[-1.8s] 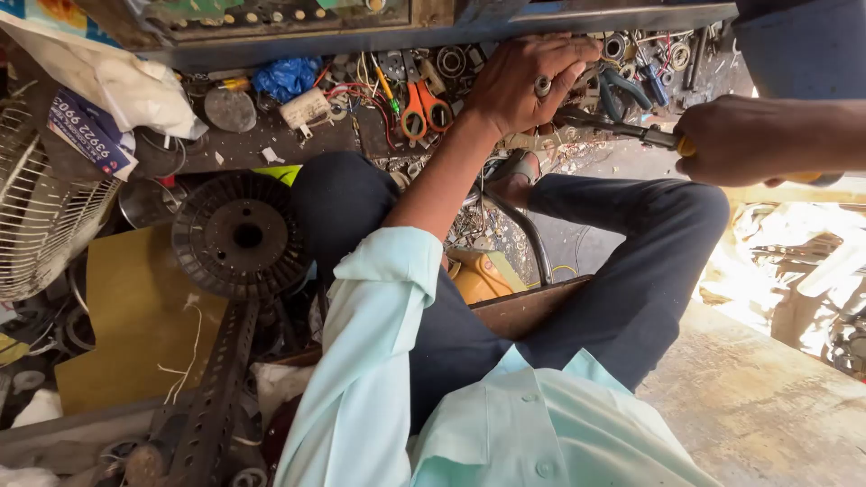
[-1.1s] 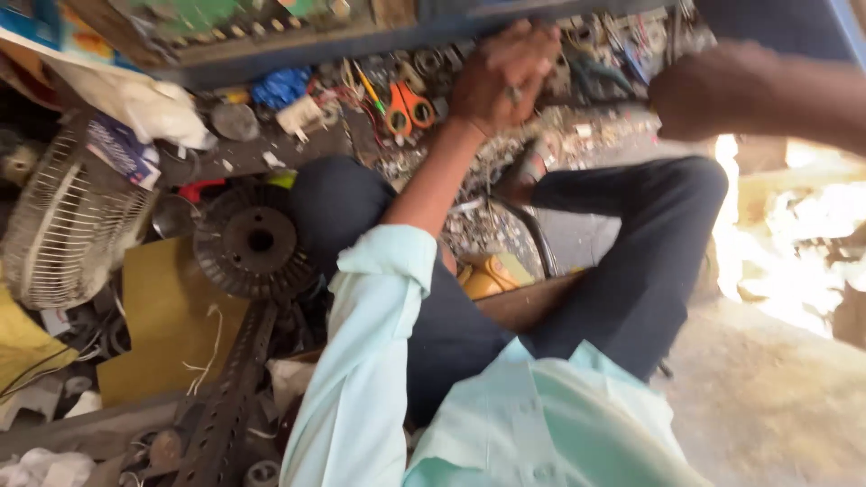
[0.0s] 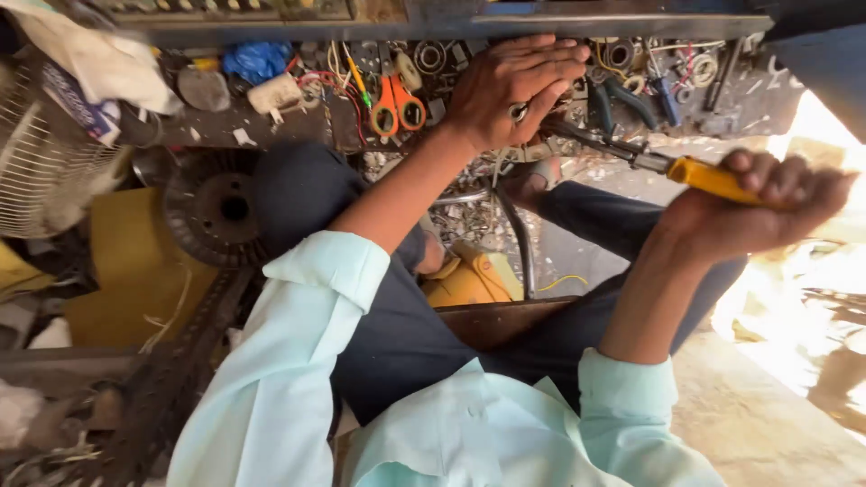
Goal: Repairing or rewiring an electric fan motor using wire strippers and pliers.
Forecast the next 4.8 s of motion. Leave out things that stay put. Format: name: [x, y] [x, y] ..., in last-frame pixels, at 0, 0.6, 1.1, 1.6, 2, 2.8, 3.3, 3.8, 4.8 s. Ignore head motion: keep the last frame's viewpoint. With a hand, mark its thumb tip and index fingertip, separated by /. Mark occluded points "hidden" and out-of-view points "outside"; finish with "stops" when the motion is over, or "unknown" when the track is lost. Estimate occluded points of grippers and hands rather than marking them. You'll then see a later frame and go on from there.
yellow-handled metal snips: [674, 168] [611, 156] [666, 180] [678, 197] [664, 190] [612, 245] [579, 262] [589, 264] [622, 205]
round copper-wound fan motor stator: [528, 97] [547, 100] [539, 91] [538, 89] [540, 84] [558, 91] [557, 98] [557, 98] [544, 100]
left hand: [564, 81]/[583, 69] [581, 83]/[592, 70] [578, 99]/[585, 71] [583, 103]/[588, 69] [583, 99]/[588, 67] [586, 135]/[586, 63] [589, 241]/[588, 231] [604, 232]/[593, 230] [562, 142]/[544, 88]
right hand: [856, 195]/[801, 200] [825, 179]/[767, 166] [787, 207]/[742, 215] [785, 219]/[760, 229] [737, 197]/[726, 202] [639, 285]/[630, 274] [608, 295]/[594, 291] [577, 304]/[592, 272] [635, 247]/[633, 210]

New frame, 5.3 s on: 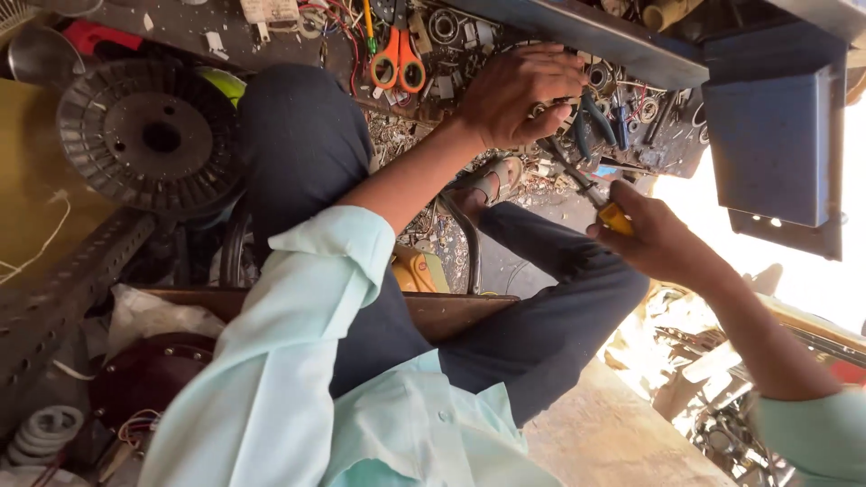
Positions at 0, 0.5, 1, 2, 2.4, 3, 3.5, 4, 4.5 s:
yellow-handled metal snips: [604, 207] [627, 185] [571, 203] [549, 206] [580, 143] [525, 260] [545, 263] [562, 266] [557, 269]
left hand: [569, 110]/[575, 93] [566, 105]/[567, 86] [559, 101]/[560, 82] [553, 112]/[559, 94] [551, 109]/[562, 93] [556, 97]/[557, 83] [472, 160]/[471, 133] [446, 179]/[444, 143] [430, 41]/[412, 17]
right hand: [590, 234]/[607, 216] [622, 219]/[613, 171] [557, 220]/[580, 184] [542, 223]/[560, 208] [582, 177]/[589, 169] [513, 250]/[513, 249] [541, 251]/[529, 248] [562, 264]/[553, 250] [560, 262]/[553, 249]

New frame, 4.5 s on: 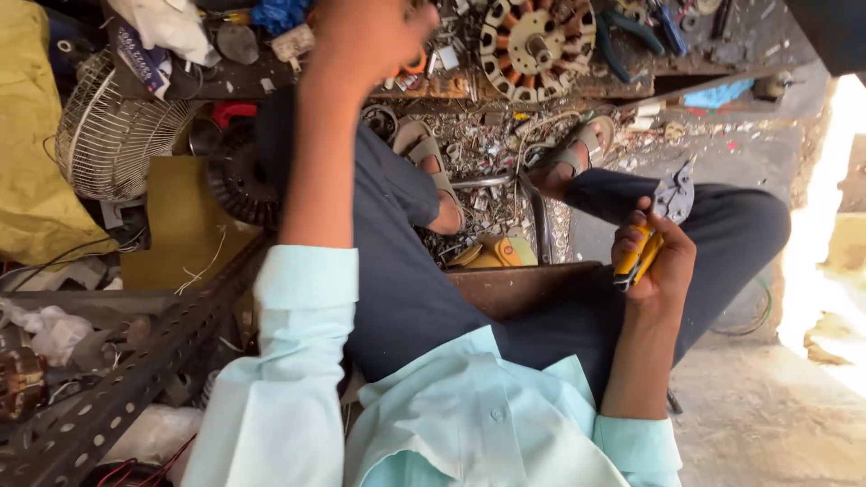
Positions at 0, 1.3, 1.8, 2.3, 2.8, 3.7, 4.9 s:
yellow-handled metal snips: [655, 226] [649, 220] [609, 224] [567, 207] [567, 191] [564, 174] [613, 172]
round copper-wound fan motor stator: [537, 45] [537, 45] [537, 45] [538, 43] [534, 39] [530, 41] [544, 27]
right hand: [658, 217]/[646, 204] [646, 204]/[636, 197] [594, 218]/[601, 213] [554, 222]/[558, 213] [559, 204]/[562, 199] [553, 177]/[563, 181] [591, 196]/[589, 180]

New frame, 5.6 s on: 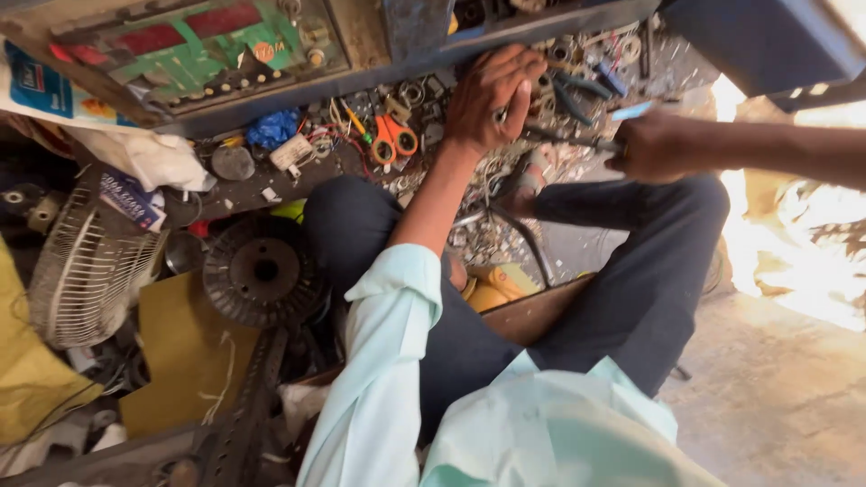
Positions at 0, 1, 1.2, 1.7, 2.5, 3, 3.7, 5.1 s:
yellow-handled metal snips: [609, 146] [601, 156] [571, 212] [590, 195] [598, 203] [595, 193] [618, 158] [605, 131]
round copper-wound fan motor stator: [505, 95] [515, 97] [504, 104] [506, 115] [492, 114] [481, 112] stops
left hand: [527, 78]/[542, 64] [534, 83]/[543, 68] [529, 86]/[541, 70] [529, 100]/[541, 82] [511, 104]/[525, 85] [506, 98]/[520, 83] [516, 99]/[518, 88] [495, 86]/[495, 82]
right hand: [610, 166]/[636, 160] [606, 175]/[621, 169] [586, 220]/[587, 215] [576, 220]/[578, 188] [672, 225]/[640, 211] [684, 206]/[671, 204] [740, 138]/[701, 166] [736, 79]/[708, 115]

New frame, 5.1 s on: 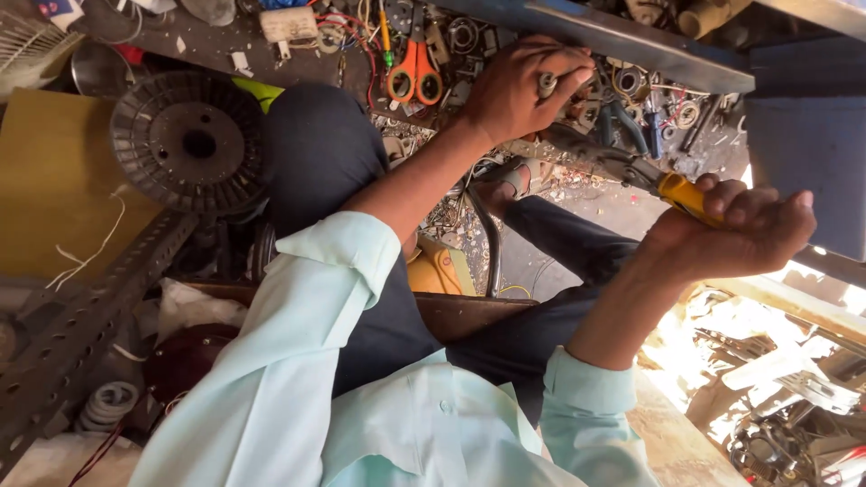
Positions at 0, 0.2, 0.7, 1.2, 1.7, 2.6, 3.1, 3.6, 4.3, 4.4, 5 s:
yellow-handled metal snips: [663, 184] [662, 176] [639, 205] [593, 234] [631, 207] [598, 228] [632, 216] [639, 196] [617, 217] [616, 223] [643, 182]
left hand: [587, 75]/[585, 70] [582, 73]/[579, 65] [593, 93]/[583, 82] [586, 85]/[583, 88] [584, 109]/[585, 89] [583, 88]/[590, 84] [584, 90]/[587, 90] [574, 81]/[584, 82] [582, 88]/[587, 80] stops
right hand: [817, 205]/[769, 224] [815, 192]/[772, 211] [740, 244]/[703, 249] [655, 287]/[638, 276] [713, 251]/[684, 240] [644, 273]/[631, 266] [698, 246]/[685, 240] [722, 222]/[738, 217] [672, 245]/[653, 237] [680, 251]/[661, 246] [700, 187]/[712, 186]

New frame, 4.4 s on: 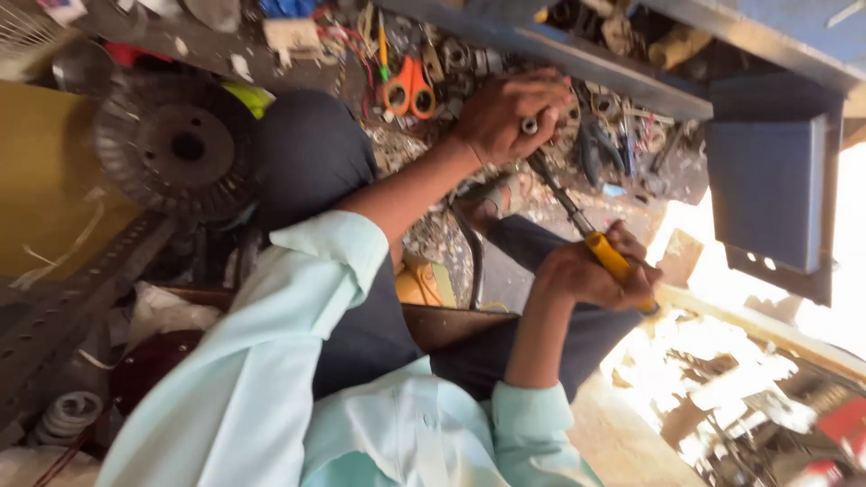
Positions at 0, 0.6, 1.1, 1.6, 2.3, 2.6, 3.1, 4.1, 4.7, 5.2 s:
yellow-handled metal snips: [591, 238] [616, 199] [603, 230] [604, 222] [617, 200] [595, 231] [614, 176] [567, 227] [519, 150] [548, 202]
round copper-wound fan motor stator: [530, 116] [532, 117] [532, 114] [529, 110] [543, 122] [533, 122] [549, 106] [584, 102] stops
left hand: [561, 112]/[566, 103] [557, 115]/[566, 105] [556, 111]/[561, 104] [559, 117]/[560, 111] [565, 117]/[566, 114] [558, 112]/[559, 110] [566, 114]/[572, 104] [802, 226]/[847, 188] outside outside
right hand: [650, 265]/[633, 261] [667, 205]/[678, 205] [653, 256]/[659, 246] [665, 250]/[639, 236] [665, 204]/[681, 203] [656, 247]/[636, 244] [659, 204]/[690, 207] [568, 218]/[565, 222] [520, 134]/[515, 137] [553, 193]/[548, 194]

